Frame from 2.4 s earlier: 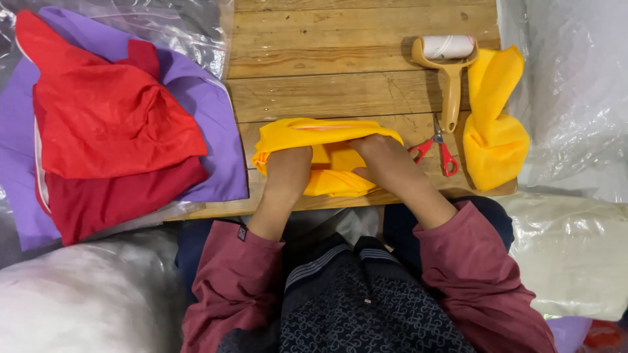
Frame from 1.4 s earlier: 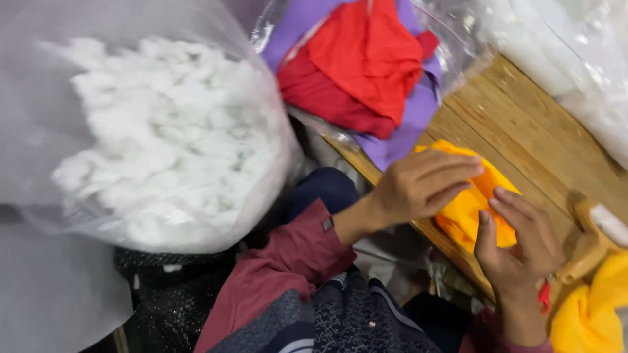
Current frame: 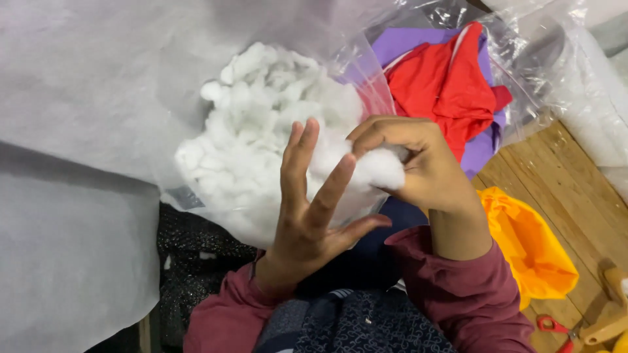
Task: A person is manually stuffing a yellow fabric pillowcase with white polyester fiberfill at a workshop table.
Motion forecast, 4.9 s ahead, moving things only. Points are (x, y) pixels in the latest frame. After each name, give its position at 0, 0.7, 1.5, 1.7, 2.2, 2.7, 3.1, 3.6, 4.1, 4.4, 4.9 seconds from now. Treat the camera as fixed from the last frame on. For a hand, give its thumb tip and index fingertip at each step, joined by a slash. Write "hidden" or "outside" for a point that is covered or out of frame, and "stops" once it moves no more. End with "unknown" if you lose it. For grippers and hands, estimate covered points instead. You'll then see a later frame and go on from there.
clump of white fiberfill: (368, 169) (575, 236) (544, 226) (559, 206) (545, 238) (539, 243) (535, 248) (522, 200) (530, 240) (531, 231) (522, 239)
left hand: (388, 219)/(351, 165) (557, 249)/(615, 233) (558, 212)/(568, 212) (556, 196)/(569, 193) (550, 235)/(581, 232) (528, 247)/(568, 230) (528, 247)/(557, 243) (516, 198)/(547, 194) (525, 247)/(550, 236) (529, 220)/(548, 224) (526, 217)/(548, 215)
right hand: (365, 175)/(359, 163) (558, 243)/(575, 230) (566, 270)/(559, 260) (558, 276)/(551, 266) (553, 259)/(550, 254) (578, 263)/(590, 249) (551, 266)/(548, 257) (532, 266)/(526, 266) (537, 254)/(550, 241) (554, 263)/(548, 251) (539, 249)/(533, 242)

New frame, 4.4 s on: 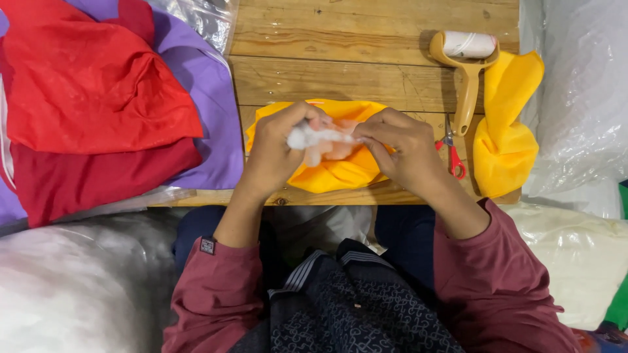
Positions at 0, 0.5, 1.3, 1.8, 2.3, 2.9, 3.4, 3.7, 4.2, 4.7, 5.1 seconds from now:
clump of white fiberfill: (319, 138) (324, 146) (335, 141) (332, 154) (333, 144) (349, 111) (342, 135) (339, 139) (336, 142) (333, 128) (335, 143)
left hand: (306, 131)/(315, 133) (302, 127)/(311, 113) (295, 132)/(324, 112) (320, 194)/(331, 137) (326, 147)/(330, 138) (335, 151)/(343, 124) (292, 139)/(294, 138) (317, 156)/(313, 132) (307, 150)/(311, 136) (329, 163)/(346, 132) (320, 155)/(317, 136)
right hand: (367, 135)/(352, 133) (349, 127)/(339, 125) (378, 130)/(362, 125) (360, 157)/(352, 129) (346, 148)/(336, 147) (350, 143)/(356, 142) (370, 155)/(369, 147) (356, 148)/(351, 140) (356, 157)/(358, 158) (340, 161)/(340, 165) (355, 151)/(346, 140)

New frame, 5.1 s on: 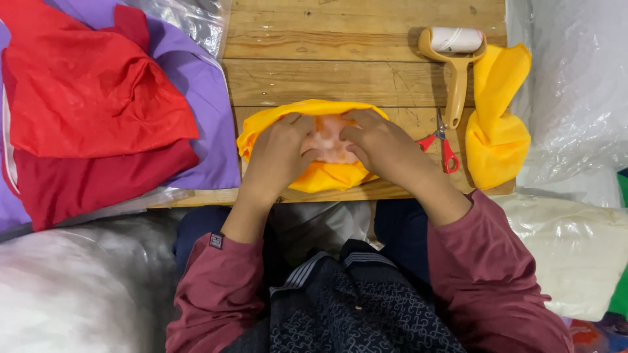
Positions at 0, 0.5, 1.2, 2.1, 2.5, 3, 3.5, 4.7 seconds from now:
clump of white fiberfill: (330, 141) (326, 139) (324, 140) (322, 134) (314, 147) stops
clump of white fiberfill: hidden hidden hidden hidden hidden hidden outside (340, 98)
left hand: (315, 153)/(312, 135) (307, 167)/(298, 139) (316, 136)/(297, 131) (300, 144)/(298, 126) (231, 223)/(221, 212) outside outside (348, 94)/(344, 86)
right hand: (350, 149)/(341, 138) (337, 136)/(339, 122) (341, 174)/(337, 140) (333, 121)/(331, 106) (311, 136)/(304, 133) outside outside (354, 135)/(344, 121)

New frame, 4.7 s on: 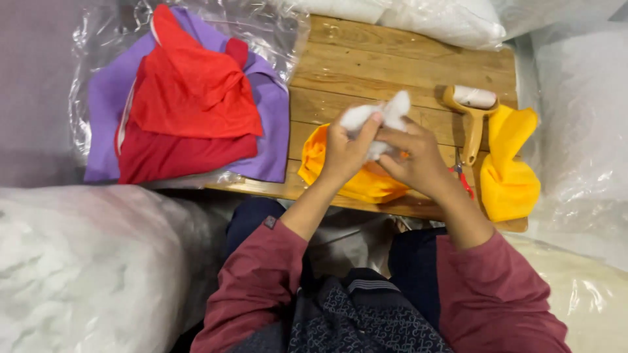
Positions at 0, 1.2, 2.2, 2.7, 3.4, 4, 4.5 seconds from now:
clump of white fiberfill: (377, 122) (342, 142) (375, 160) (378, 155) (364, 159) (366, 159) (370, 161)
left hand: (384, 117)/(381, 112) (354, 136)/(347, 123) (365, 173)/(374, 148) (358, 152)/(371, 140) (344, 173)/(366, 145) (345, 159)/(358, 157) (356, 173)/(368, 142)
right hand: (384, 154)/(377, 140) (383, 160)/(367, 155) (401, 174)/(402, 146) (407, 154)/(395, 154) (380, 174)/(375, 166) (393, 158)/(384, 157) (387, 178)/(392, 156)

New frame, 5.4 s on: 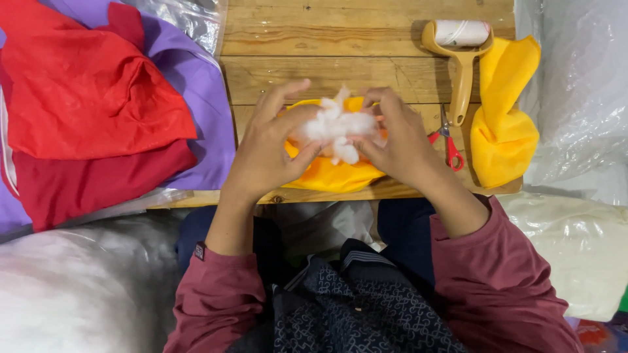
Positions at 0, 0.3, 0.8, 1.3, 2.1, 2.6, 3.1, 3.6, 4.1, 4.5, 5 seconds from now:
yellow fabric pillowcase: (332, 144) (332, 151) (326, 147) (322, 146) (328, 157) (329, 156) (331, 156) (343, 136) (338, 123) (328, 128) (328, 128)
clump of white fiberfill: (338, 127) (335, 165) (333, 151) (339, 130) (334, 162) (338, 156) (332, 123) stops
left hand: (322, 144)/(321, 114) (323, 172)/(334, 139) (302, 157)/(312, 136) (314, 162)/(317, 138) (304, 158)/(309, 151) (315, 151)/(326, 138) (288, 152)/(270, 112) (257, 115)/(268, 120) (273, 146)/(282, 93) (258, 143)/(250, 111) outside
right hand: (349, 137)/(367, 106) (346, 162)/(337, 159) (351, 151)/(347, 125) (337, 155)/(332, 152) (359, 162)/(353, 152) (337, 162)/(336, 160) (396, 152)/(409, 159) (433, 110)/(443, 131) (415, 98)/(433, 118) (395, 61)/(398, 60) outside

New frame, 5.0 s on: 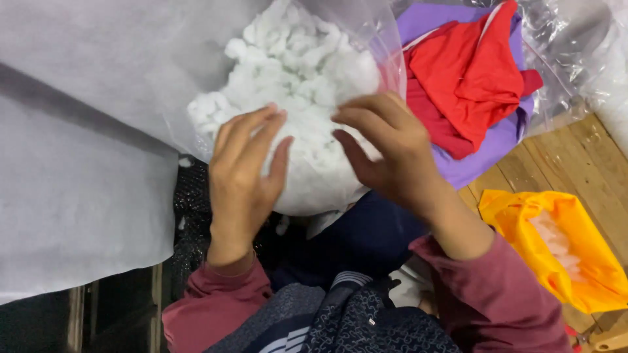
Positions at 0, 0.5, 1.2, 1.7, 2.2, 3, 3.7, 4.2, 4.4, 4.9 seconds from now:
clump of white fiberfill: hidden (257, 117) (462, 104) outside (590, 245) (600, 229) (596, 197) (594, 257) (596, 238) (565, 248)
left hand: (288, 140)/(283, 114) (249, 136)/(233, 108) (374, 187)/(333, 117) outside (586, 254)/(597, 249) (591, 244)/(603, 237) (607, 224)/(612, 208) (577, 252)/(613, 269) (572, 224)/(604, 234) (529, 244)/(550, 240)
right hand: (338, 133)/(337, 117) (266, 132)/(247, 109) (465, 147)/(483, 114) outside (595, 285)/(608, 279) (605, 303)/(615, 286) outside (593, 268)/(594, 261) (622, 285)/(624, 276) (563, 265)/(560, 253)

